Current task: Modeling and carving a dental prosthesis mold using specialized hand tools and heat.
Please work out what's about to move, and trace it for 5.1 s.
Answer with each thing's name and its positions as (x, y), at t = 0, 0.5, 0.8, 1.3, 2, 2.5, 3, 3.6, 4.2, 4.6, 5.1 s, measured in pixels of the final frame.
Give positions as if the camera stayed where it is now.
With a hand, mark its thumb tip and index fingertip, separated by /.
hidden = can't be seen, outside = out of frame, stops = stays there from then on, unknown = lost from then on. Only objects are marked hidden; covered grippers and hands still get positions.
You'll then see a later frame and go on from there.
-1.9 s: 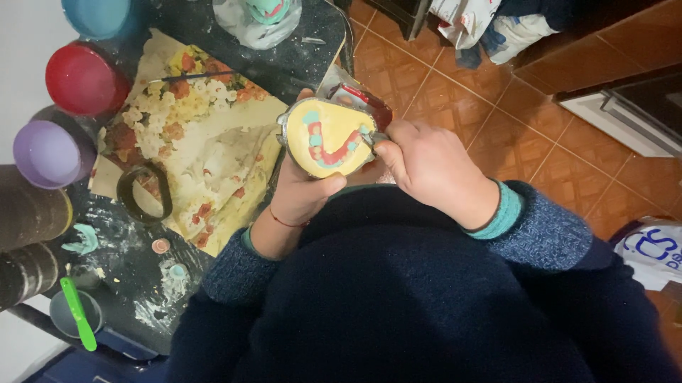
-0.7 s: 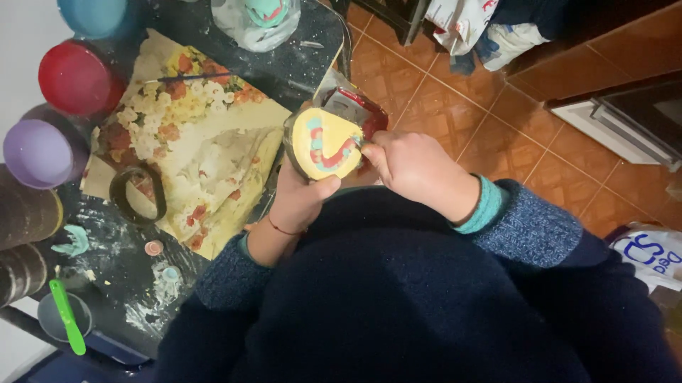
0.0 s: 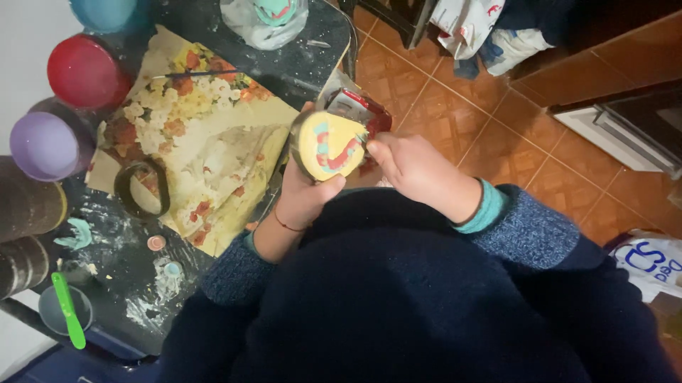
metal dental flask with yellow plaster and wax denture: (329, 146) (332, 148) (335, 147) (337, 146) (330, 148) (332, 153) (331, 146) (333, 143) (320, 140) (316, 152) (288, 183)
yellow utility knife: (369, 139) (374, 147) (376, 145) (378, 142) (377, 150) (373, 145) (374, 141) (395, 108) (390, 125) (388, 134) (370, 136)
left hand: (340, 181)/(311, 107) (343, 188)/(316, 106) (344, 187)/(323, 117) (347, 184)/(322, 112) (347, 184)/(311, 107) (347, 187)/(319, 114) (342, 182)/(329, 130) (340, 183)/(325, 124) (328, 191)/(309, 123) (331, 204)/(305, 136) (319, 236)/(247, 147)
right hand: (370, 145)/(377, 156) (378, 155)/(395, 160) (377, 153)/(394, 160) (374, 152)/(392, 153) (380, 151)/(383, 166) (372, 150)/(377, 167) (371, 151)/(381, 157) (385, 117)/(398, 98) (408, 141)/(380, 112) (385, 141)/(390, 133) (370, 143)/(370, 129)

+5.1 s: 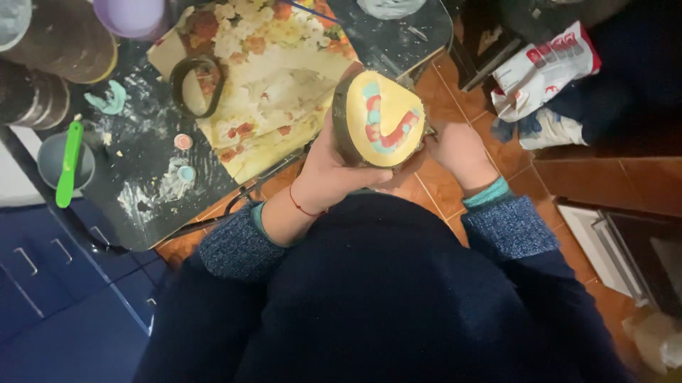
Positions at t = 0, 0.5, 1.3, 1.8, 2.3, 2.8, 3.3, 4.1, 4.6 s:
metal dental flask with yellow plaster and wax denture: (382, 120) (279, 156) (130, 324) outside outside outside outside outside outside
yellow utility knife: (432, 131) (352, 84) (263, 107) hidden hidden hidden hidden hidden hidden
left hand: (388, 178)/(357, 72) (274, 207)/(275, 135) (107, 363)/(136, 305) outside outside outside outside outside outside
right hand: (424, 139)/(429, 128) (359, 98)/(363, 64) (199, 153)/(208, 155) (181, 298)/(181, 299) outside outside outside outside outside

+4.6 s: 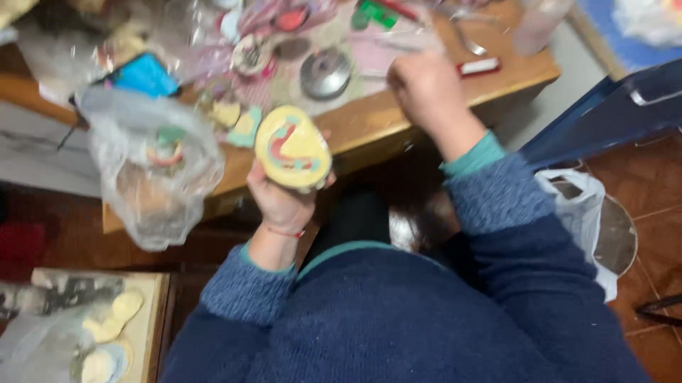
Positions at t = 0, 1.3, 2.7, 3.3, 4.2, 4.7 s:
metal dental flask with yellow plaster and wax denture: (292, 149) (292, 117) (290, 111) stops
double-ended metal wax carver: (379, 73) (377, 54) (374, 61) stops
left hand: (250, 155)/(298, 121) (258, 128)/(291, 107) (272, 143)/(286, 90) (269, 144)/(289, 97) stops
right hand: (392, 83)/(396, 83) (364, 43)/(356, 43) (359, 47)/(354, 53) stops

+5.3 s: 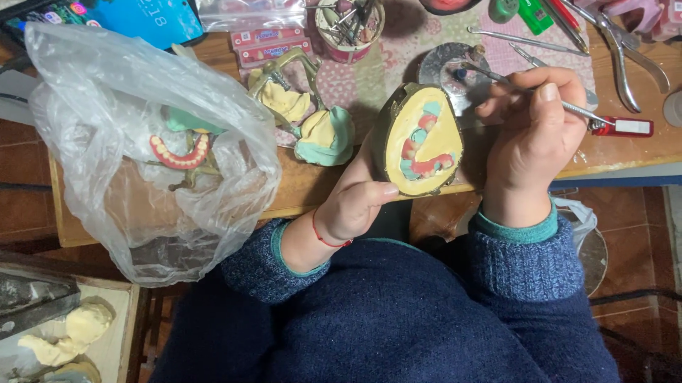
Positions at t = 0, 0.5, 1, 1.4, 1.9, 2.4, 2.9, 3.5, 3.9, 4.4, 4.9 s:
metal dental flask with yellow plaster and wax denture: (421, 141) (420, 141) (415, 140) (413, 138) (413, 135) (414, 135) (414, 136) (413, 138) (414, 139) (405, 142) (402, 146)
double-ended metal wax carver: (536, 94) (537, 93) (540, 169) (492, 179) (488, 181) (490, 184) (483, 186) (486, 192) (485, 191) (534, 95) (529, 104)
left hand: (387, 187)/(409, 113) (386, 189)/(409, 116) (382, 187)/(405, 114) (384, 187)/(407, 113) (384, 185)/(406, 116) (383, 185)/(405, 113) (382, 187)/(404, 120) (380, 185)/(402, 116) (378, 185)/(401, 121) (367, 184)/(387, 118) (362, 180)/(382, 124)
right hand: (552, 83)/(528, 87) (552, 81)/(528, 86) (541, 151)/(520, 140) (492, 178)/(477, 162) (480, 174)/(471, 164) (484, 177)/(474, 169) (472, 175)/(466, 166) (481, 183)/(471, 177) (474, 184)/(468, 175) (558, 91)/(528, 88) (546, 91)/(512, 93)

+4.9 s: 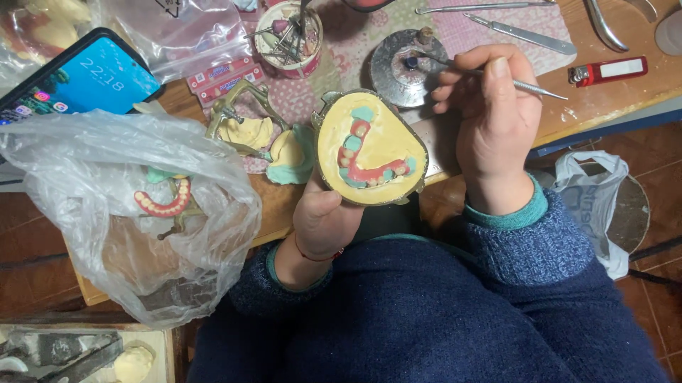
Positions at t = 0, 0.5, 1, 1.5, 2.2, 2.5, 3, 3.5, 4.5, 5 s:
double-ended metal wax carver: (490, 76) (493, 77) (491, 78) (497, 78) (433, 207) (433, 207) (443, 213) (442, 211) (438, 208) (436, 207)
left hand: (335, 192)/(349, 129) (338, 195)/(352, 124) (341, 201)/(354, 121) (342, 202)/(355, 123) (341, 203)/(357, 128) (341, 203)/(361, 129) (344, 207)/(363, 133) (340, 203)/(362, 129) stops
right hand: (503, 59)/(471, 68) (502, 62)/(472, 69) (502, 63)/(471, 70) (503, 66)/(473, 62) (426, 221)/(406, 197) (430, 221)/(409, 200) (437, 231)/(417, 205) (436, 227)/(416, 203) (431, 221)/(416, 201) (429, 223)/(415, 197)

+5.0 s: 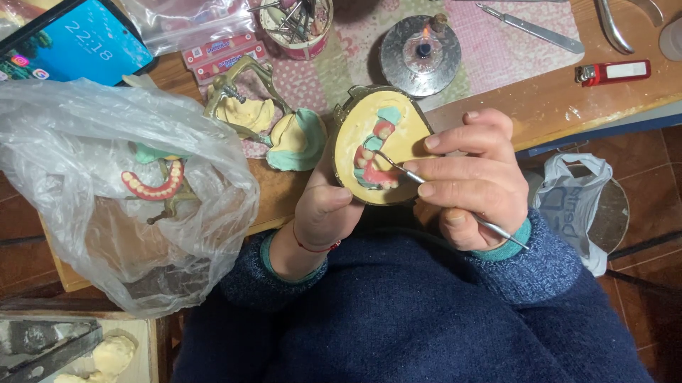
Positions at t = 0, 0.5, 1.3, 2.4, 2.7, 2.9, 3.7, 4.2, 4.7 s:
metal dental flask with yellow plaster and wax denture: (382, 146) (382, 146) (386, 117) (374, 135) (373, 138) (376, 139) (374, 143) (379, 149) (378, 155)
double-ended metal wax carver: (452, 200) (454, 191) (493, 42) (472, 24) (473, 22) (474, 23) hidden hidden (553, 153)
left hand: (344, 194)/(368, 117) (345, 192)/(367, 116) (361, 168)/(367, 97) (397, 192)/(338, 96) (398, 198)/(336, 107) (399, 199)/(338, 109) (397, 199)/(342, 107) (415, 199)/(348, 119) (420, 190)/(347, 134)
right hand: (445, 216)/(428, 190) (450, 211)/(432, 183) (521, 55)/(498, 56) (514, 56)/(487, 66) (518, 60)/(492, 67) (516, 61)/(490, 68) (512, 60)/(493, 63) (511, 52)/(492, 61) (544, 136)/(523, 126)

